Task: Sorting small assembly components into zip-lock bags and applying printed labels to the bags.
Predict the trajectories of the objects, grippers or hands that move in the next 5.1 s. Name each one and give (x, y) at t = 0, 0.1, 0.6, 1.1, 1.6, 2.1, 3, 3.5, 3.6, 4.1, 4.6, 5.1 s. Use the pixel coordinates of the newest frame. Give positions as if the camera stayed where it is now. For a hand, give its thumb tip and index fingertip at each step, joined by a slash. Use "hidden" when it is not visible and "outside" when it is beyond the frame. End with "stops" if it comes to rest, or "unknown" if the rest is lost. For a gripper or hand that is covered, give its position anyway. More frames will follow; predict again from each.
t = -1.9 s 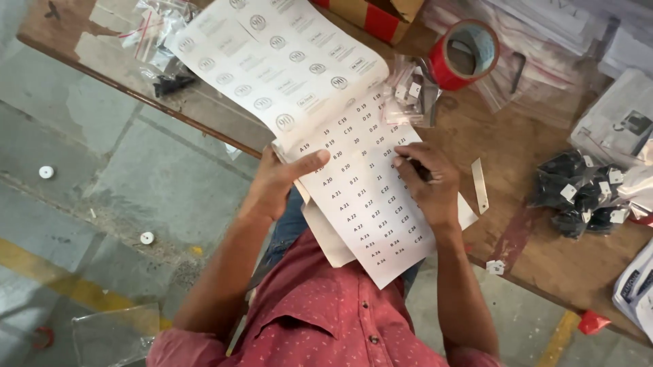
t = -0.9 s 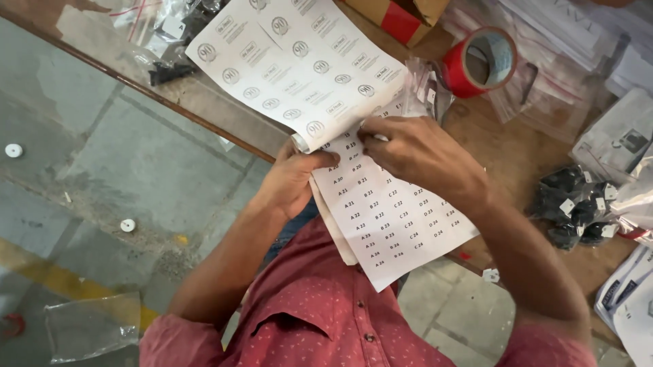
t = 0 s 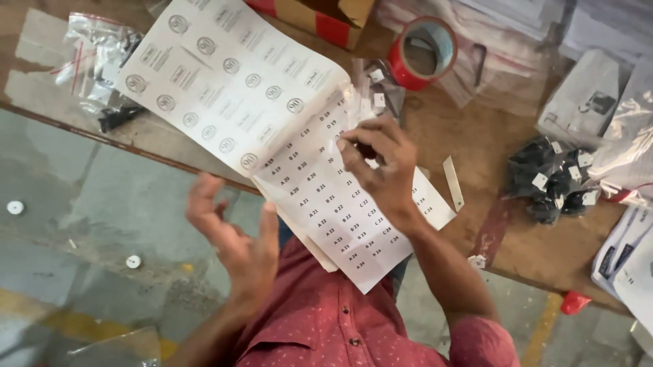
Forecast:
small white sticker: (340, 138) (347, 144) (388, 175) (379, 195) (252, 194) (242, 192) (491, 249) (486, 238) (490, 239) hidden hidden hidden
left hand: (268, 206)/(216, 179) (308, 219)/(307, 196) (371, 219)/(380, 178) (382, 206)/(377, 179) (255, 198)/(251, 189) (239, 202)/(249, 187) (482, 283)/(499, 276) (475, 241)/(471, 241) (480, 239)/(471, 236) (467, 237)/(464, 237) (471, 240)/(468, 242) (477, 249)/(472, 239)
right hand: (343, 144)/(344, 136) (348, 158)/(354, 152) (396, 184)/(399, 180) (403, 191)/(392, 189) (412, 182)/(410, 176) (403, 179)/(399, 177) (381, 174)/(379, 171) (375, 169)/(375, 162) (376, 169)/(378, 162) (380, 170)/(381, 161) (379, 173)/(381, 164) (375, 173)/(378, 165)

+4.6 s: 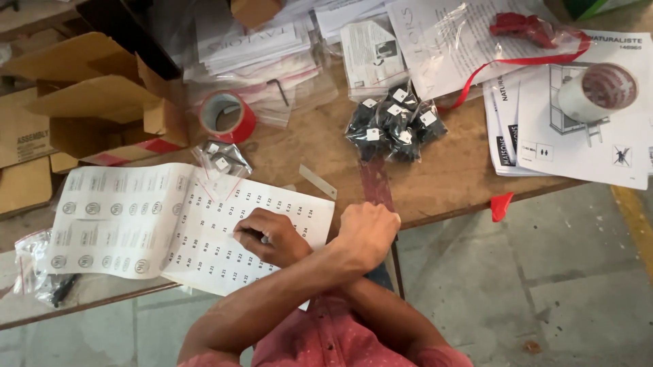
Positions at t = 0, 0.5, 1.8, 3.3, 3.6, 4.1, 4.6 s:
black hex key: (281, 90) (281, 90) (281, 90) (255, 205) (247, 210) (246, 211) (262, 204)
small clear zip-lock bag: (217, 181) (217, 181) (217, 181) (223, 228) (218, 224) (218, 230) (230, 225)
left hand: (379, 231)/(381, 234) (392, 234)/(384, 228) (348, 252)/(340, 248) (176, 222)/(206, 214) (207, 229)/(217, 217) (206, 230)/(220, 222) (221, 239)/(219, 221)
right hand: (239, 239)/(237, 232) (236, 241)/(234, 234) (245, 244)/(245, 238) (228, 221)/(226, 214) (224, 230)/(220, 225) (230, 244)/(204, 235) (231, 224)/(229, 212)

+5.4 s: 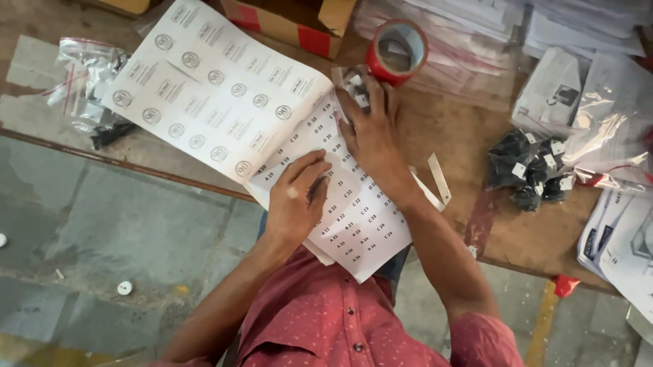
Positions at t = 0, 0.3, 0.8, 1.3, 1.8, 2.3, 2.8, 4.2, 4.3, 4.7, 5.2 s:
small clear zip-lock bag: (354, 90) (363, 92) (366, 91) (383, 89) (399, 87) (399, 88) (396, 93) (397, 93) (396, 93) (395, 90) (412, 91)
bunch of labelled bags with hex keys: (369, 94) (405, 105) (479, 83) (482, 86) (492, 91) (450, 100) (443, 101) (475, 81) (471, 81) (441, 95) (425, 90)
left hand: (325, 178)/(327, 164) (329, 177)/(330, 164) (369, 125)/(372, 97) (384, 99)/(372, 81) (396, 88)/(403, 72) (399, 100)/(406, 52) (394, 105)/(406, 67) (400, 112)/(409, 94) (401, 111)/(409, 93) (398, 110)/(409, 92) (413, 108)/(418, 63)
right hand: (340, 121)/(338, 89) (403, 131)/(390, 99) (487, 75)/(484, 60) (520, 77)/(499, 65) (528, 69)/(515, 60) (489, 78)/(494, 55) (465, 91)/(462, 74) (474, 82)/(486, 65) (478, 76)/(485, 65) (465, 84)/(473, 51) (424, 113)/(425, 75)

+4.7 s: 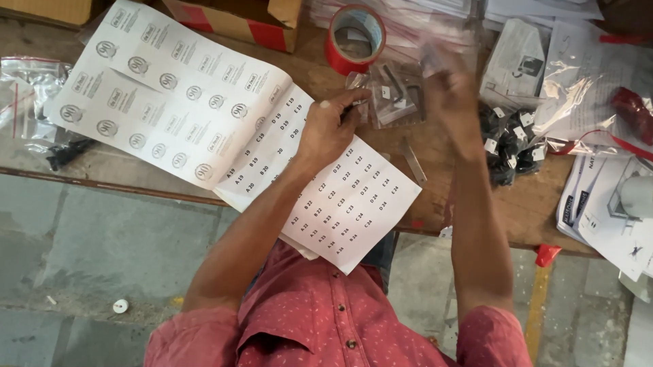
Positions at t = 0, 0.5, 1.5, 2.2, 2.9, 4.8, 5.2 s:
small clear zip-lock bag: (357, 90) (371, 90) (388, 86) stops
bunch of labelled bags with hex keys: (398, 92) (387, 87) (408, 65) stops
left hand: (357, 111)/(367, 92) (372, 108)/(369, 63) (350, 178)/(358, 158) (334, 196)/(345, 186) (344, 191)/(357, 180) (354, 209)/(363, 197) (346, 208)/(352, 200)
right hand: (425, 77)/(429, 44) (390, 110)/(385, 72) (386, 110)/(397, 52) (359, 202)/(359, 167) (365, 195)/(370, 169) unknown

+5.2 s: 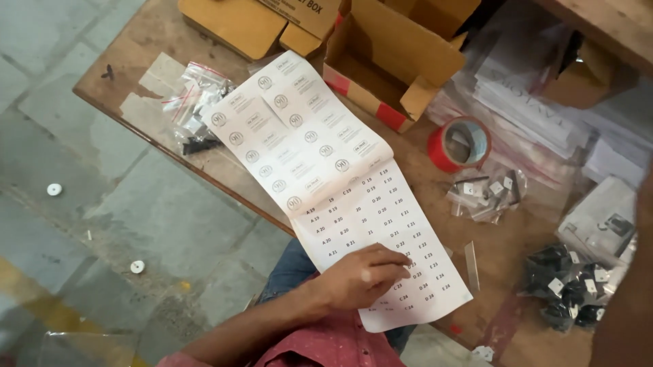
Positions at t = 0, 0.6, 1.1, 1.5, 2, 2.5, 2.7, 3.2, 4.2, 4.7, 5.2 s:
wooden drawer with papers: hidden (239, 172) (240, 177) (193, 183) (193, 183) (193, 183) (193, 183) (193, 183) (193, 183) hidden hidden
clear zip-lock bag with red stripe: hidden hidden hidden hidden hidden (247, 178) (233, 204) (222, 209) (216, 200) (385, 258) (394, 238)
black hex key: hidden (432, 224) (434, 224) (434, 233) (433, 233) (431, 234) (434, 235) (430, 236) (428, 240) hidden hidden
left hand: (393, 280)/(404, 276) (257, 175)/(240, 164) (229, 156)/(232, 155) (200, 202)/(206, 201) (264, 201)/(264, 198) (253, 199)/(251, 197) (226, 209)/(232, 207) (203, 219)/(211, 216) (212, 208)/(216, 204) (373, 251)/(381, 256) (385, 246)/(377, 224)
right hand: (613, 129)/(610, 137) (449, 204)/(442, 211) (452, 207)/(445, 212) (455, 217)/(444, 224) (450, 213)/(442, 227) (448, 215)/(443, 222) (452, 217)/(446, 225) (449, 219)/(442, 224) (453, 228)/(445, 227) (406, 253)/(398, 232) (413, 250)/(415, 248)

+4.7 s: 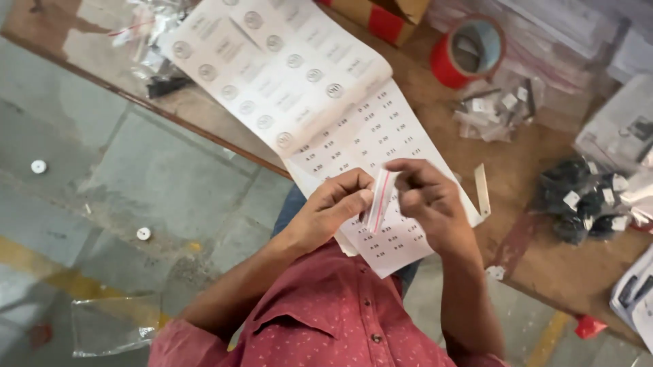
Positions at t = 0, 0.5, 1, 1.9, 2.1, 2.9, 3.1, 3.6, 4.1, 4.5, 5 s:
clear zip-lock bag with red stripe: (380, 200) (388, 177) (383, 192) (388, 184) (392, 185) (389, 185) (386, 183) (386, 193) (400, 203) (395, 205) (402, 206)
black hex key: hidden hidden hidden (417, 208) (419, 206) (408, 205) (405, 205) (402, 216) (418, 210) (431, 205) (421, 201)
left hand: (365, 194)/(375, 199) (378, 187)/(368, 163) (368, 188)/(380, 155) (394, 195)/(386, 183) (386, 192)/(386, 181) (385, 184)/(383, 175) (384, 185)/(383, 183) (382, 194)/(377, 190) (396, 227)/(408, 165) (390, 213)/(402, 182) (397, 218)/(401, 181)
right hand: (402, 192)/(393, 169) (411, 187)/(412, 185) (397, 206)/(396, 196) (389, 204)/(394, 197) (387, 206)/(389, 199) (391, 193)/(394, 191) (388, 194)/(390, 194) (390, 202)/(398, 199) (407, 197)/(408, 201) (418, 196)/(425, 192) (447, 189)/(457, 151)

